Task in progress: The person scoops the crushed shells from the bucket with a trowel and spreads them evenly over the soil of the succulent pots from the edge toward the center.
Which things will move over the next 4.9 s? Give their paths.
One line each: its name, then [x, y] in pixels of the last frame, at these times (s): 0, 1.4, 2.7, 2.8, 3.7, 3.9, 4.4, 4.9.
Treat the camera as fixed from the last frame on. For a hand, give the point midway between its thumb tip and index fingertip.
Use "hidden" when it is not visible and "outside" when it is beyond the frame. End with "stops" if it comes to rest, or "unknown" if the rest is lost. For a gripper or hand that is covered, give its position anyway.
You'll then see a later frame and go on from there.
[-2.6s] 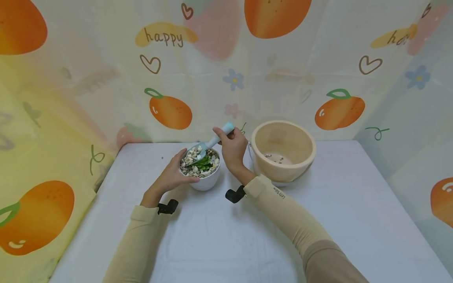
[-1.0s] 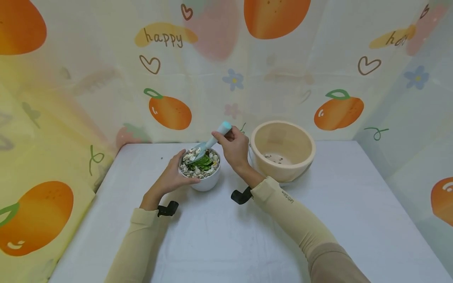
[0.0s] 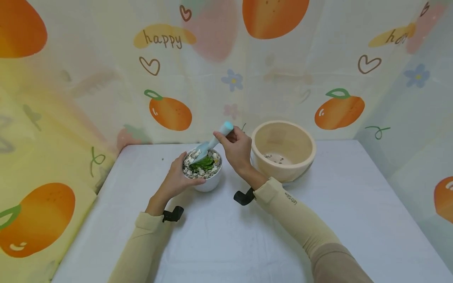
light blue trowel: [212, 143] [216, 141] [237, 136] [239, 135] [270, 124] [277, 124] [289, 125] [287, 134]
right hand: [213, 132] [216, 130] [244, 121] [248, 119] [283, 108] [290, 108] [301, 109] [294, 118]

